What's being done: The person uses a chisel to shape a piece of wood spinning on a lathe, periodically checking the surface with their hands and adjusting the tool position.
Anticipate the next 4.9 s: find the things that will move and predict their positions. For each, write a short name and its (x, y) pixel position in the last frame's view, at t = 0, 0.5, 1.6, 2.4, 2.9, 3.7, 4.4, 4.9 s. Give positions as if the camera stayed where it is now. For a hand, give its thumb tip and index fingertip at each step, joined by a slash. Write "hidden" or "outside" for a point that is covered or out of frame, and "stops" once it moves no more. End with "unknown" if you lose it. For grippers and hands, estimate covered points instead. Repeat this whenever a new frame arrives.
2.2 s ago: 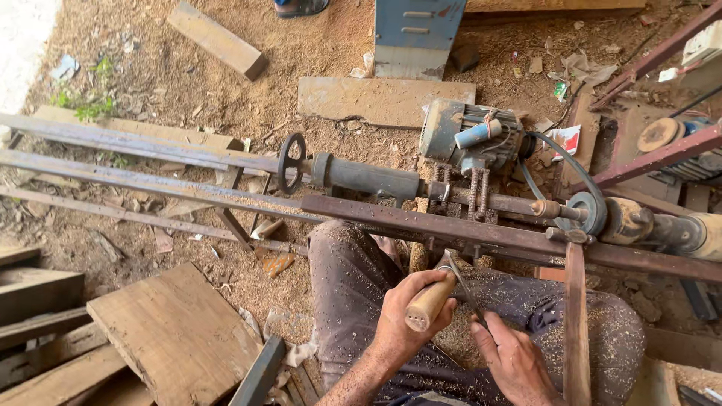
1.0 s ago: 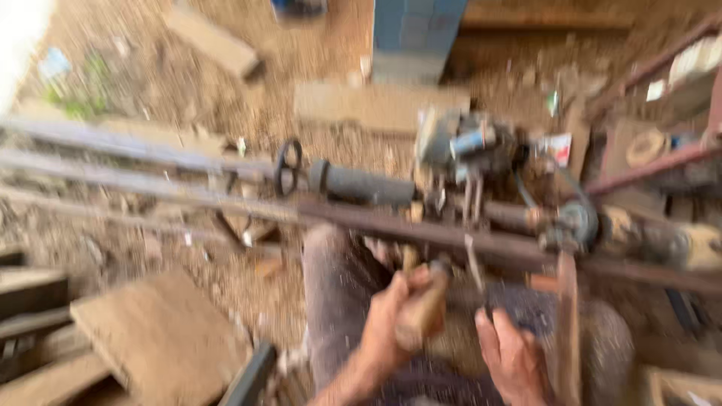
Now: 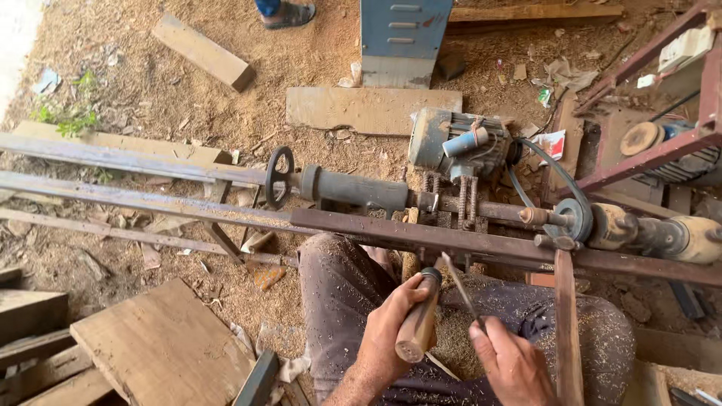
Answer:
wooden handle with metal ferrule: (419, 317) (424, 318) (425, 323) (427, 317) (430, 349) (450, 321) (416, 290) (414, 277)
flat chisel with wooden grip: (477, 319) (469, 321) (468, 328) (490, 337) (468, 332) (492, 324) (471, 311) (465, 310)
left hand: (431, 322)/(421, 285) (437, 324)/(431, 285) (441, 325)/(435, 294) (436, 347)/(434, 300) (450, 343)/(441, 307) (457, 340)/(458, 296) (438, 295)/(424, 271) (435, 281)/(426, 261)
right hand: (482, 329)/(480, 332) (473, 326)/(478, 333) (471, 330)/(475, 335) (480, 348)/(483, 343) (464, 332)/(474, 342) (489, 315)/(470, 309) (479, 350)/(487, 312) (475, 347)/(483, 312)

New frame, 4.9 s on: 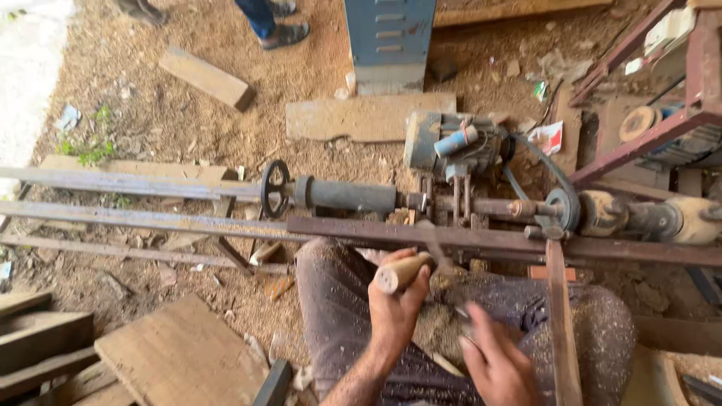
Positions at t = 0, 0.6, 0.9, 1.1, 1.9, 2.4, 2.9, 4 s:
wooden handle with metal ferrule: (404, 272) (397, 271) (396, 272) (399, 270) (392, 256) (434, 287) (427, 301) (413, 288)
flat chisel with wooden grip: (458, 302) (467, 290) (467, 294) (461, 309) (474, 293) (492, 276) (481, 272) (481, 299)
left hand: (424, 274)/(415, 256) (420, 272)/(410, 254) (420, 272)/(414, 257) (416, 270)/(409, 254) (418, 264)/(409, 247) (434, 278)/(438, 273) (454, 318)/(451, 288) (437, 296)/(431, 263)
right hand: (469, 337)/(476, 303) (473, 334)/(479, 298) (477, 334)/(483, 303) (469, 333)/(473, 302) (475, 342)/(485, 312) (484, 320)/(480, 296) (481, 309)/(487, 281) (488, 338)/(494, 308)

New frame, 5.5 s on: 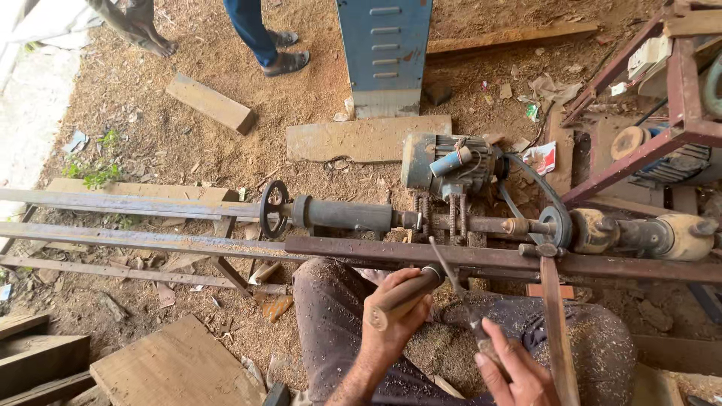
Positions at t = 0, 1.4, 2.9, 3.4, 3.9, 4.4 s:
wooden handle with metal ferrule: (404, 297) (407, 294) (422, 317) (413, 310) (410, 310) (402, 293)
flat chisel with wooden grip: (472, 316) (458, 310) (475, 282) (480, 318) (463, 316) (484, 319)
left hand: (429, 297)/(417, 269) (423, 293)/(418, 271) (452, 328)/(445, 295) (432, 311)/(426, 278) (429, 310)/(423, 276) (418, 311)/(414, 272)
right hand: (483, 355)/(487, 322) (474, 344)/(479, 312) (474, 318)/(475, 292) (483, 358)/(493, 321) (474, 352)/(485, 321) (475, 349)/(489, 320)

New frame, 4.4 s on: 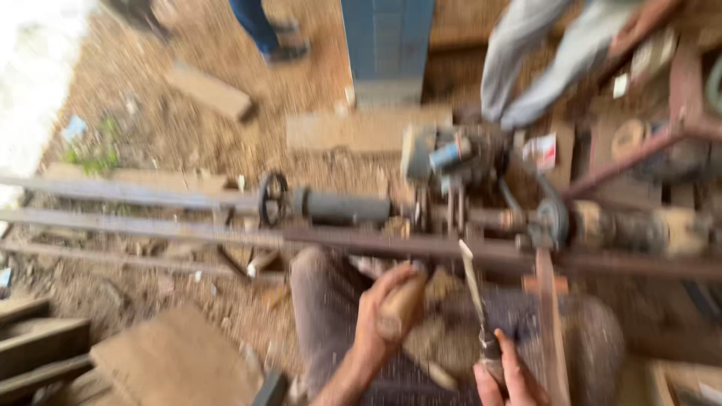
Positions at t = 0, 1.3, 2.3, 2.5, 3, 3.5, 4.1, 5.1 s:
wooden handle with metal ferrule: (402, 302) (401, 315) (408, 320) (406, 316) (413, 320) (397, 306) stops
flat chisel with wooden grip: (484, 329) (460, 333) (469, 336) (455, 331) (476, 300) (470, 318) (461, 323) (461, 342)
left hand: (418, 320)/(414, 282) (422, 320)/(413, 287) (426, 324)/(418, 288) (421, 319)/(417, 292) (431, 323)/(427, 307) (422, 308)/(412, 287) (420, 304)/(405, 284) (412, 304)/(400, 286)
right hand: (476, 360)/(490, 330) (469, 367)/(472, 336) (468, 366)/(479, 337) (467, 363)/(477, 331) (468, 344)/(469, 321) (472, 353)/(483, 322) (467, 357)/(476, 330) (453, 359)/(464, 327)

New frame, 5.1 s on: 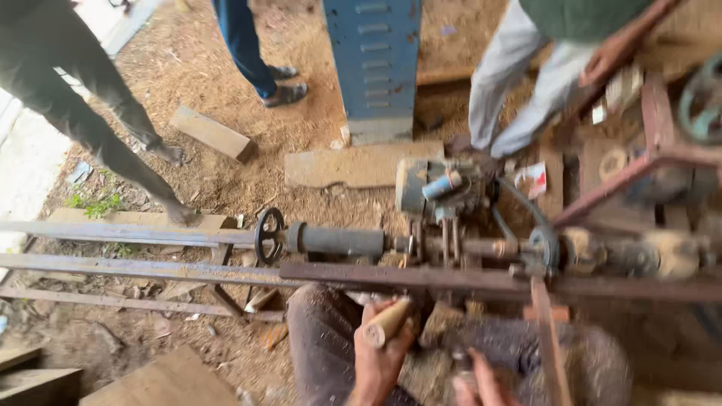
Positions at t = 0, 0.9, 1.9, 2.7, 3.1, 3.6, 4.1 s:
wooden handle with metal ferrule: (390, 320) (430, 338) (428, 392) outside outside outside outside
flat chisel with wooden grip: (461, 359) (494, 312) (540, 353) outside outside outside (503, 392)
left hand: (409, 320)/(397, 302) (420, 344)/(430, 364) (423, 337)/(447, 358) (455, 398)/(456, 395) outside/(460, 405) outside/(451, 380) outside/(450, 391)
right hand: (453, 376)/(464, 343) (465, 354)/(477, 325) (556, 386)/(530, 370) outside outside/(522, 403) outside/(522, 399) outside/(499, 382)

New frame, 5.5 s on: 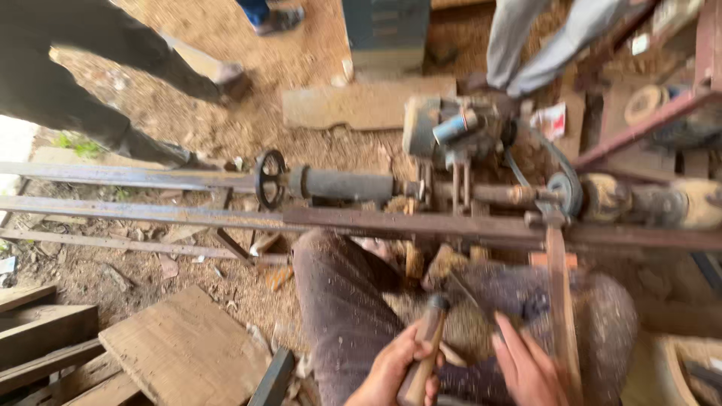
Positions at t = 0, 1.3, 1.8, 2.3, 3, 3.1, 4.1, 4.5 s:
wooden handle with metal ferrule: (423, 350) (416, 349) (419, 347) (420, 345) (413, 360) (414, 365) (424, 344) (422, 346)
flat chisel with wooden grip: (496, 328) (483, 342) (484, 321) (478, 324) (469, 321) (472, 313) (481, 339) (485, 357)
left hand: (425, 346)/(431, 320) (412, 343)/(424, 313) (411, 331)/(425, 317) (413, 335)/(424, 316) (407, 357)/(426, 327) (409, 363)/(432, 329) (429, 347)/(430, 313) (433, 347)/(432, 307)
right hand: (493, 350)/(494, 323) (485, 355)/(483, 325) (481, 341)/(477, 310) (485, 339)/(481, 320) (464, 339)/(465, 314) (469, 334)/(467, 315) (483, 357)/(478, 325) (487, 355)/(482, 326)

